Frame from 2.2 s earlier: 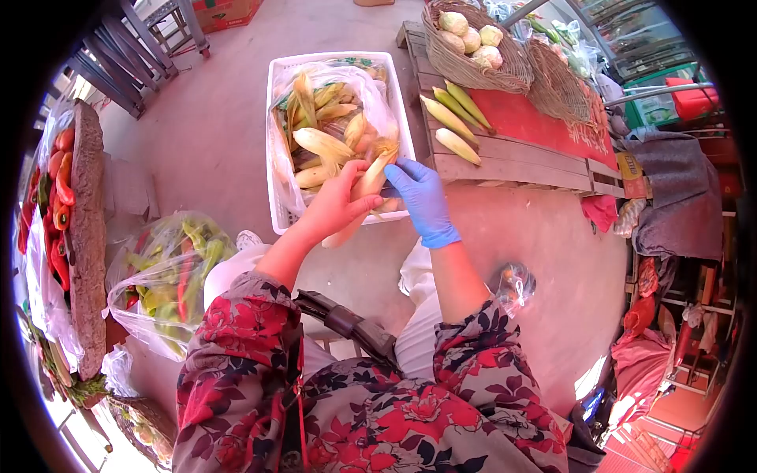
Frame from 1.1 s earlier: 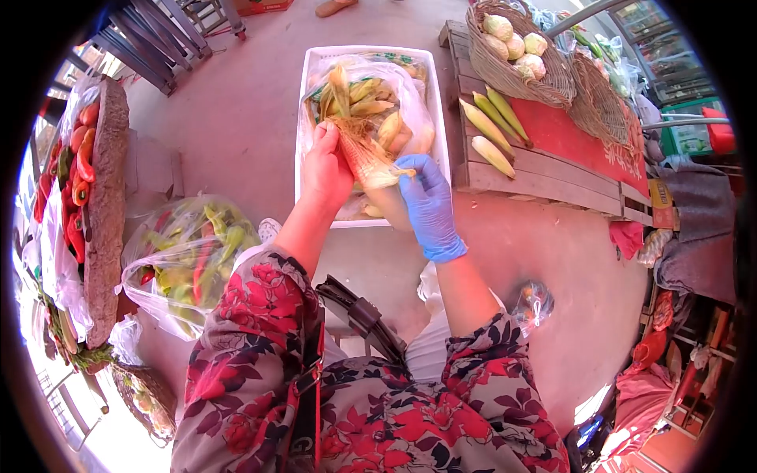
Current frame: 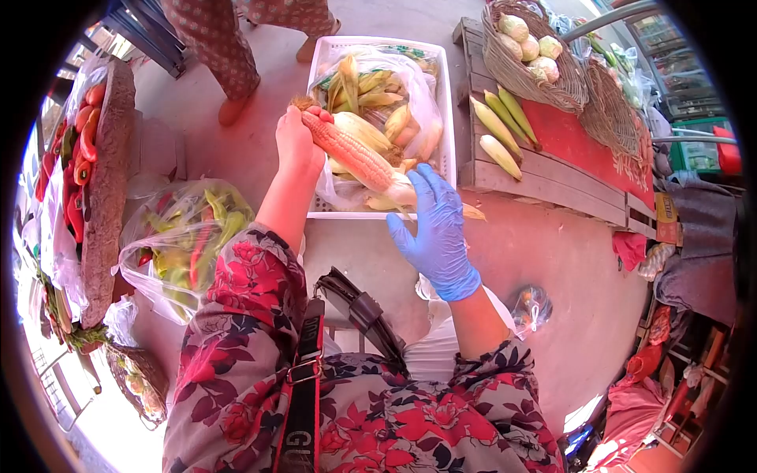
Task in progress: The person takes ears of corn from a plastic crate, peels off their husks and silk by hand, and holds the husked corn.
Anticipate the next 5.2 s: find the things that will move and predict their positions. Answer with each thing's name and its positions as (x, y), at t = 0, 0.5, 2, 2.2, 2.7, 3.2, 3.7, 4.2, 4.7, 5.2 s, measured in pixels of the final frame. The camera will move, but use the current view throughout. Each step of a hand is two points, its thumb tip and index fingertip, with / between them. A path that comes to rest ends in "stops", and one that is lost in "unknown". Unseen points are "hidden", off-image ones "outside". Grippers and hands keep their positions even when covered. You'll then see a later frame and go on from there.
ear of corn: (352, 154) (428, 163) (439, 172) (426, 173) (342, 108) (368, 120) (347, 153) (357, 158) (322, 296) (331, 384)
pale corn husk bunch: hidden hidden (320, 202) (312, 179) (379, 192) (367, 230) (352, 265) (409, 220) (374, 345) (438, 322)
left hand: (292, 108)/(308, 108) (376, 129)/(364, 141) (416, 196)/(418, 162) (407, 188)/(416, 157) (357, 112)/(368, 108) (393, 149)/(385, 115) (368, 162)/(374, 140) (373, 155)/(380, 162) (323, 321)/(363, 287) (341, 418)/(366, 364)
right hand: (395, 214)/(424, 175) (432, 148)/(430, 141) (468, 142)/(460, 152) (465, 148)/(459, 161) (495, 147)/(476, 147) (367, 188)/(369, 159) (341, 218)/(341, 191) (383, 228)/(387, 211) (363, 321)/(353, 263) (477, 296)/(478, 294)

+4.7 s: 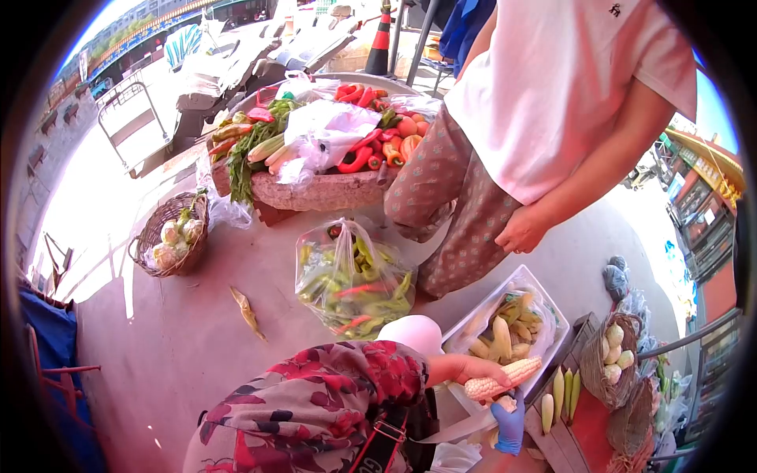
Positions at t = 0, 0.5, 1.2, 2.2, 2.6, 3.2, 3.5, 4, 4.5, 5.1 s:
ear of corn: (503, 378) (488, 410) (492, 408) (487, 405) (484, 402) (483, 401) (482, 401) (482, 398) (481, 395) (500, 383)
pale corn husk bunch: (479, 423) (483, 451) (494, 454) (491, 445) (491, 443) (490, 444) (490, 443) (488, 445) (487, 445) (495, 443)
left hand: (509, 384)/(511, 390) (494, 421)/(502, 415) (504, 415)/(503, 414) (502, 411)/(496, 409) (499, 407)/(493, 405) (497, 407)/(492, 405) (497, 407)/(491, 405) (496, 403)/(491, 403) (496, 399)/(490, 403) (500, 386)/(506, 381)
right hand: (496, 405)/(511, 380) (521, 444)/(522, 443) (533, 442)/(526, 440) (529, 433)/(526, 432) (528, 432)/(526, 429) (526, 432)/(526, 425) (525, 432)/(525, 424) (524, 432)/(524, 423) (522, 430)/(520, 423) (528, 432)/(529, 426)

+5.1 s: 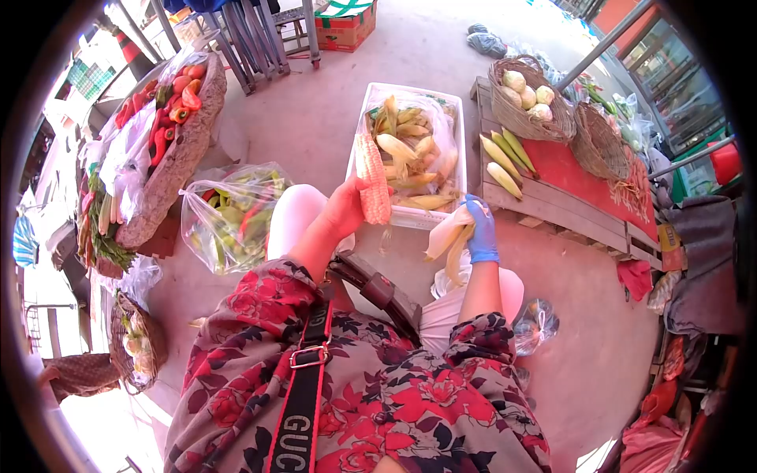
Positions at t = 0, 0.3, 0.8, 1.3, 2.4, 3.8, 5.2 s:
ear of corn: (371, 177) (377, 172) (369, 166) (367, 158) (165, 259) (470, 200) (456, 209)
pale corn husk bunch: (452, 236) (451, 226) (458, 209) (453, 213) (233, 293) hidden hidden
left hand: (369, 179)/(381, 171) (374, 176)/(381, 165) (365, 167)/(376, 164) (360, 156)/(384, 158) (166, 273)/(175, 253) (241, 278)/(237, 276) (251, 253)/(247, 249)
right hand: (472, 203)/(470, 197) (485, 200)/(480, 195) (499, 199)/(500, 200) (472, 187)/(472, 181) (179, 281)/(177, 257) (462, 216)/(464, 199) (454, 222)/(449, 207)

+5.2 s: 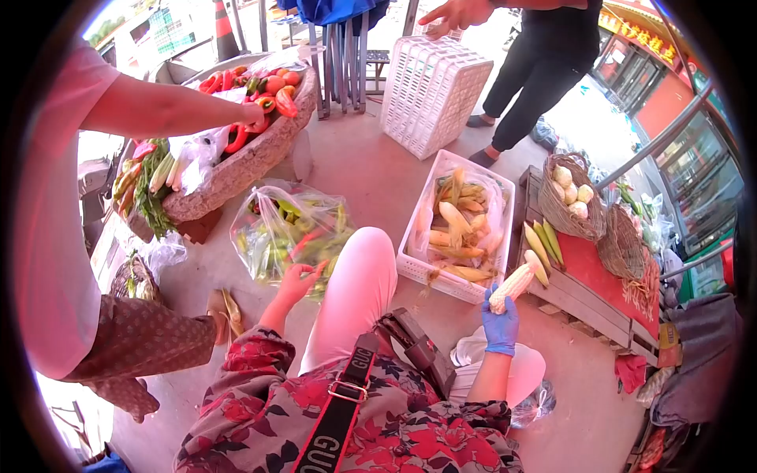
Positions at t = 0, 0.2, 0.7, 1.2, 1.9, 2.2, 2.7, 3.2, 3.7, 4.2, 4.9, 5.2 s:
ear of corn: (512, 287) (510, 287) (503, 289) (539, 292) (530, 293) (539, 305) (533, 299) (535, 306) (522, 293) (516, 296) (495, 268) (507, 264)
pale corn husk bunch: hidden (235, 358) (235, 358) (235, 358) (235, 358) (235, 358) (235, 358) (235, 358) (235, 358) (227, 350) (224, 354) (185, 335)
yellow-brown corn husk piece: (233, 313) (233, 313) (233, 313) (233, 313) (233, 313) (233, 313) (233, 313) (233, 313) (233, 313) (233, 313) (220, 329) (183, 314)
clear bag of green peppers: (290, 231) (290, 231) (290, 231) (271, 244) (255, 249) stops
left hand: (315, 276)/(309, 271) (312, 285)/(305, 280) (289, 246)/(258, 237) (239, 245)/(239, 247) (277, 330)/(276, 327) (296, 308)/(295, 304) (278, 339)/(279, 339) (292, 336)/(293, 334) (261, 359)/(253, 357) (241, 337)/(224, 347) (240, 338)/(229, 346) (201, 320)/(190, 321)
right hand: (509, 298)/(505, 284) (507, 301)/(501, 288) (500, 297)/(493, 288) (535, 300)/(528, 291) (529, 300)/(523, 288) (538, 308)/(531, 298) (532, 303)/(527, 292) (536, 309)/(529, 299) (521, 297)/(516, 287) (513, 294)/(513, 293) (496, 275)/(490, 272) (510, 274)/(499, 267)

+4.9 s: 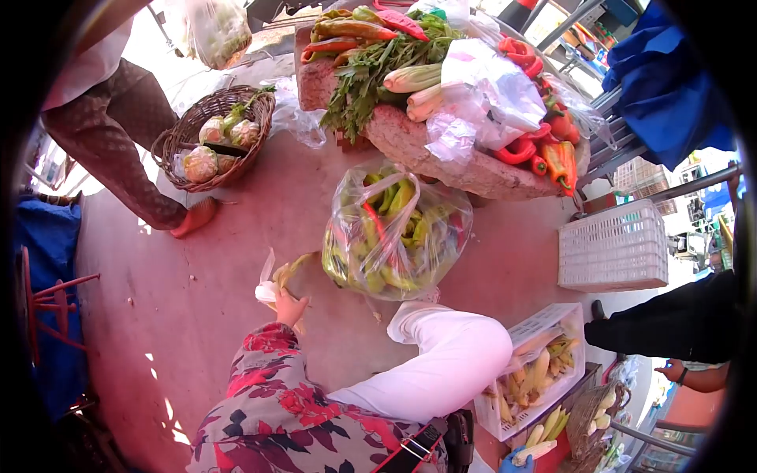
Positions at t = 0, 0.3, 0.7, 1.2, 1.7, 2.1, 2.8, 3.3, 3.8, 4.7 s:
ear of corn: (535, 453) (541, 456) (538, 472) outside outside outside outside outside outside (514, 442)
pale corn husk bunch: (274, 293) (268, 277) (336, 327) (200, 208) (254, 291) (258, 279) hidden hidden hidden hidden
yellow-brown corn husk piece: (293, 268) (289, 252) (371, 212) (198, 171) hidden hidden hidden hidden hidden hidden
clear bag of vegetable scraps: hidden hidden hidden (272, 291) (272, 291) (272, 291) (281, 328) (347, 354) (357, 305) hidden
left hand: (305, 296)/(286, 287) (304, 293)/(285, 274) (286, 398)/(252, 317) (228, 255)/(216, 238) (265, 310)/(251, 312) (264, 305)/(257, 296) (324, 357)/(321, 354) (413, 348)/(410, 353) (399, 329)/(392, 317) (524, 445)/(517, 436)
right hand: (531, 458)/(529, 450) (536, 463)/(536, 452) outside/(536, 463) outside/(529, 468) outside/(522, 469) outside/(519, 470) outside/(521, 469) outside outside outside

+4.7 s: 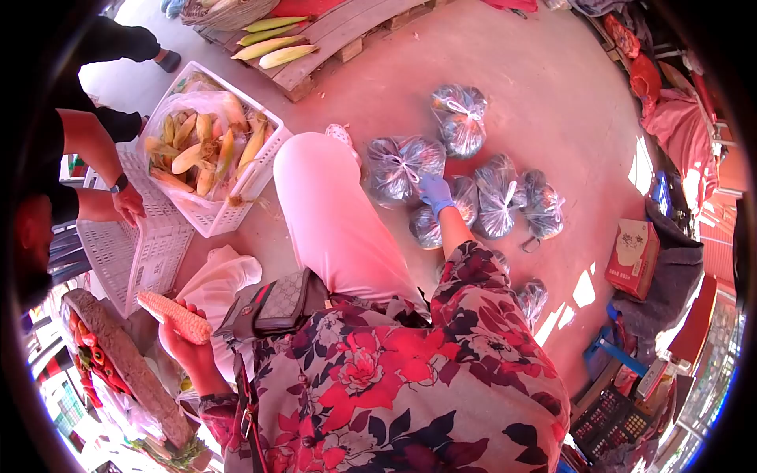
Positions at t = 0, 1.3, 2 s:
ear of corn: (175, 317) (152, 257) (148, 294)
tied bag of dark vegetables: (403, 169) (375, 77) (293, 89)
left hand: (164, 318)/(174, 301) (147, 255)/(158, 252) (143, 296)/(150, 283)
right hand: (422, 175)/(419, 179) (401, 58)/(397, 60) (201, 219)/(224, 212)

